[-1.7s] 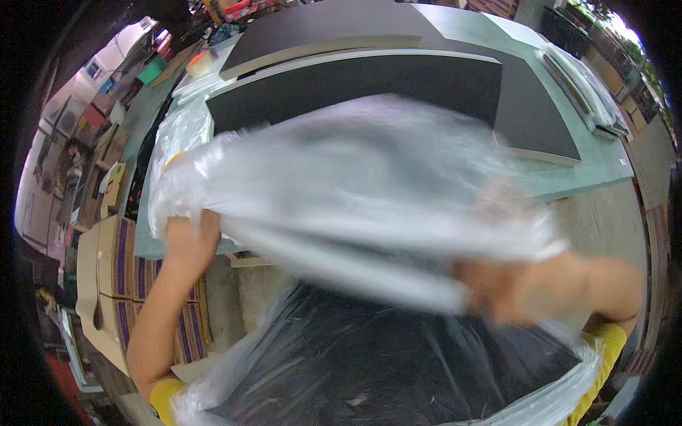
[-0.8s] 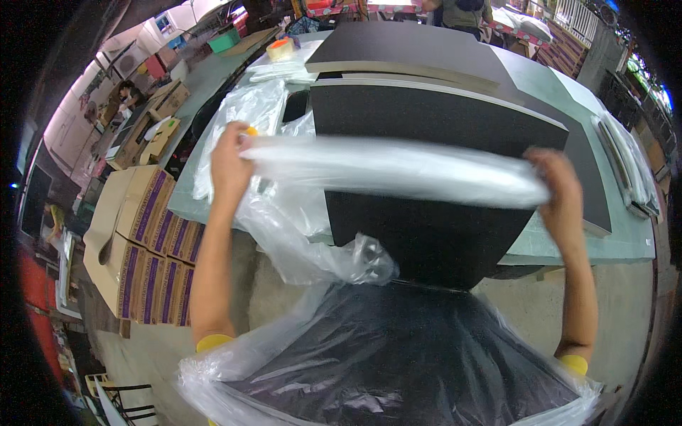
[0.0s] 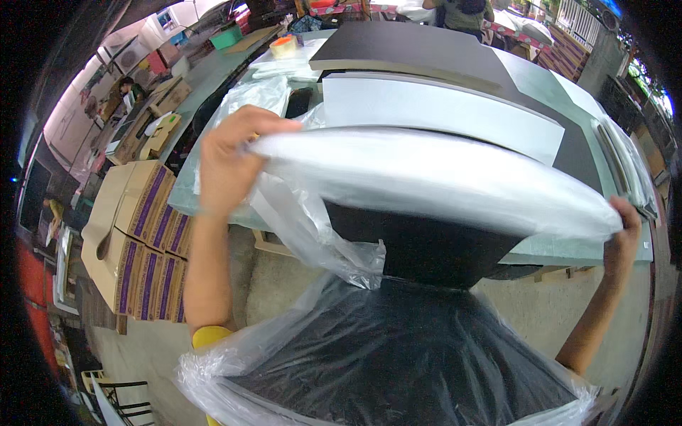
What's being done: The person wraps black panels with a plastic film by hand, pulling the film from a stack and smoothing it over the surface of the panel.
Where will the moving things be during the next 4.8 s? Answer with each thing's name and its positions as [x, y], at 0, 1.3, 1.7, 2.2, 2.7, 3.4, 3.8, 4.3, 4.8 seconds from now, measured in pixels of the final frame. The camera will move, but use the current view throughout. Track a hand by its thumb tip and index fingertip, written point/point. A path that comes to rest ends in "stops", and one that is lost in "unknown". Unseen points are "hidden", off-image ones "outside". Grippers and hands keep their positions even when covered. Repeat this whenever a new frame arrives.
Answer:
black and white panel: [426, 224] [388, 372] [412, 359] stops
clear plastic bag: [437, 181] [388, 371] [419, 358] stops
clear plastic bag: [314, 234] [314, 234] [425, 237] [426, 233] [418, 246] [386, 219] [406, 236] [427, 229] [373, 221]
left hand: [276, 151]/[286, 107] [351, 281]/[348, 277] [422, 228]/[425, 201] [388, 209]/[389, 206] [396, 217]/[393, 219] [325, 176]/[332, 178] [376, 195]/[379, 190] [394, 234]/[384, 234] [296, 196]/[287, 172]
right hand: [604, 225]/[609, 202] [459, 302]/[457, 296] [402, 259]/[401, 252] [420, 278]/[419, 260] [414, 285]/[422, 227] [421, 294]/[407, 276] [439, 264]/[430, 237] [443, 243]/[445, 253] [463, 258]/[452, 257]

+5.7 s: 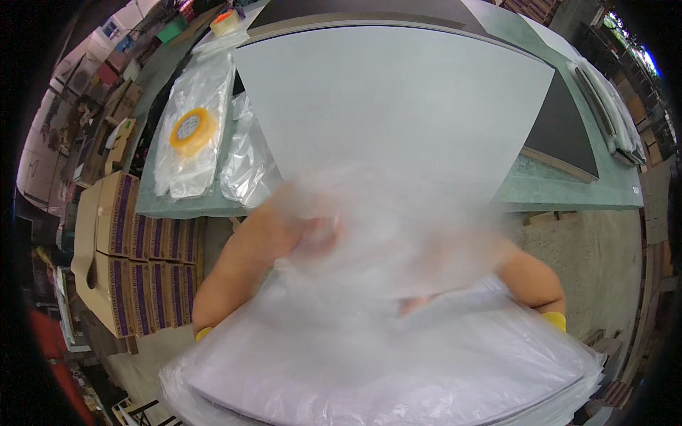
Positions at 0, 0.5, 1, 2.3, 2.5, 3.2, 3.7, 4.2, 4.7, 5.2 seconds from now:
black and white panel: [392, 122] [392, 122] [392, 122] [434, 136] [468, 142] [390, 320] [399, 332] [384, 327] stops
clear plastic bag: [389, 234] [408, 219] [420, 171] [444, 83] [478, 81] [389, 320] [395, 334] [381, 333] stops
clear plastic bag: hidden hidden hidden hidden hidden hidden hidden [238, 174] [242, 157] [241, 153]
left hand: [339, 220]/[342, 207] [297, 240]/[289, 229] [283, 240]/[279, 232] [200, 114]/[225, 56] [179, 126]/[199, 79] [315, 241]/[314, 240] [329, 283]/[342, 271] [322, 245]/[326, 242] [273, 166]/[267, 163] [271, 153]/[265, 153]
right hand: [420, 303]/[402, 289] [521, 246]/[515, 235] [544, 165]/[535, 145] [574, 129]/[566, 87] [579, 117]/[577, 93] [459, 241]/[459, 240] [453, 293]/[433, 276] [488, 401]/outside [449, 372]/[385, 347] [416, 263]/[410, 253]

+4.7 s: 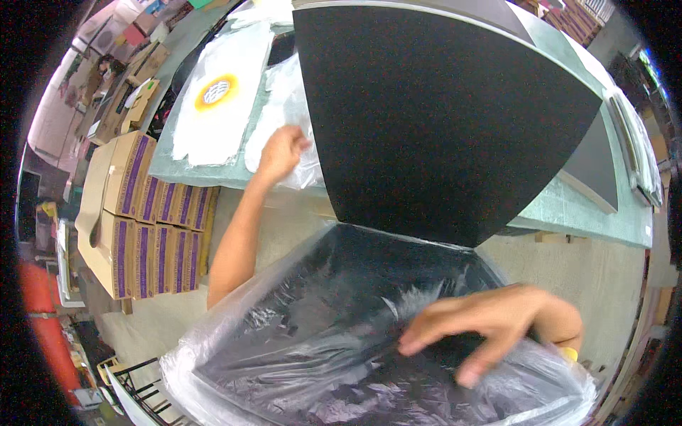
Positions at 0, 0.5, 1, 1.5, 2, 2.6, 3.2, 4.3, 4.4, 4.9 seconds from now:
clear plastic bag: [286, 128] [283, 123] [274, 133] [178, 141] [524, 217] [442, 164] [457, 150] [480, 186] [467, 185] [452, 170]
left hand: [303, 143]/[297, 139] [303, 129]/[296, 128] [276, 112]/[272, 103] [265, 146]/[255, 144] [353, 162]/[353, 162] [235, 76]/[239, 90] [228, 75]/[234, 79] [392, 193]/[395, 179] [414, 223]/[408, 214] [436, 219]/[421, 211]
right hand: [466, 384]/[408, 352] [434, 264]/[428, 253] [433, 263]/[430, 250] [433, 262]/[428, 251] [458, 196]/[454, 194] [530, 186]/[516, 176] [476, 186]/[472, 175] [468, 204]/[466, 213] [459, 200]/[457, 216] [477, 189]/[464, 189]

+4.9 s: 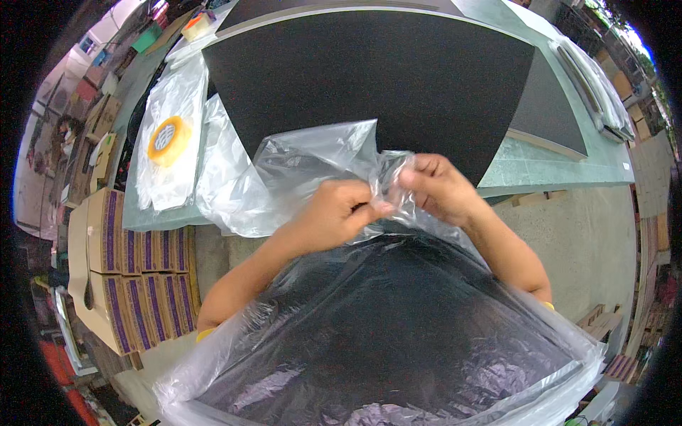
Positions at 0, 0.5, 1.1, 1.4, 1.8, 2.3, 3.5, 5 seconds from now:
clear plastic bag: [325, 176] [335, 221] [379, 223] [346, 199] [374, 204] [398, 230] [422, 214] [350, 178]
left hand: [380, 214]/[366, 210] [150, 257]/[146, 254] [390, 230]/[374, 225] [255, 193]/[254, 193] [377, 255]/[370, 205] [377, 215]/[346, 224] [269, 242]/[271, 232] [241, 244]/[233, 236]
right hand: [411, 175]/[399, 178] [509, 173]/[498, 166] [405, 201]/[399, 212] [474, 183]/[472, 196] [480, 216]/[469, 197] [439, 179]/[432, 154] [496, 224]/[494, 204] [546, 187]/[538, 165]

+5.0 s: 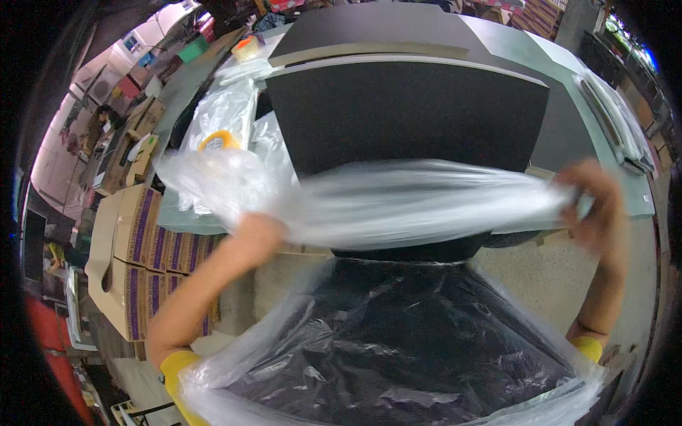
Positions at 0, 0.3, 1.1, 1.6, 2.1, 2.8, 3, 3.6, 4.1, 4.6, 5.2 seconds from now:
black and white panel: [405, 149] [405, 149] [405, 149] [405, 149] [405, 149] [405, 149] [405, 149] [405, 149] [435, 165] [479, 212] [399, 244]
clear plastic bag: [394, 202] [359, 169] [457, 190] [532, 210] [435, 256] [418, 262] [420, 215] [411, 166] [533, 99] [577, 196] [404, 241]
clear plastic bag: [218, 181] [267, 222] [278, 246] [318, 256] stops
left hand: [283, 249]/[275, 241] [223, 141]/[221, 133] [257, 243]/[250, 235] [380, 210]/[375, 198] [423, 270]/[431, 245] [305, 310]/[316, 309] [312, 255]/[317, 246] [261, 173]/[257, 166] [263, 117]/[283, 66] [219, 186]/[217, 148] [327, 273]/[327, 270]
right hand: [559, 223]/[554, 203] [551, 186]/[536, 156] [596, 151]/[582, 109] [601, 158]/[580, 114] [455, 255]/[451, 243] [533, 267]/[530, 264] [547, 244]/[546, 241] [566, 179]/[565, 152] [580, 153]/[572, 108] [610, 207]/[610, 175] [471, 293]/[467, 289]

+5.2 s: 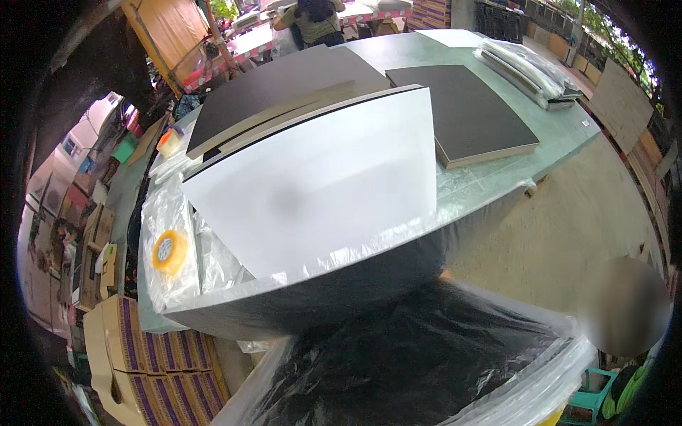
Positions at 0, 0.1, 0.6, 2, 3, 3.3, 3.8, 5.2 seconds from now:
black and white panel: [357, 282] [365, 294] [388, 356] [369, 379] stops
clear plastic bag: [357, 279] [365, 289] [387, 351] [371, 383] stops
clear plastic bag: [252, 345] [252, 345] [252, 345] [298, 282] [305, 280] [250, 258] [288, 262] [363, 234]
left hand: [305, 333]/[304, 331] [305, 330]/[304, 330] [336, 355]/[347, 339] [301, 262]/[292, 261] [331, 277]/[326, 281] [221, 270]/[205, 261] [302, 276]/[311, 260] [276, 329]/[267, 318]
right hand: [446, 293]/[441, 292] [448, 284]/[444, 283] [438, 331]/[415, 327] [354, 265]/[360, 259] [355, 247]/[361, 261] [364, 253]/[366, 259] [343, 284]/[345, 275] [459, 161]/[440, 136]

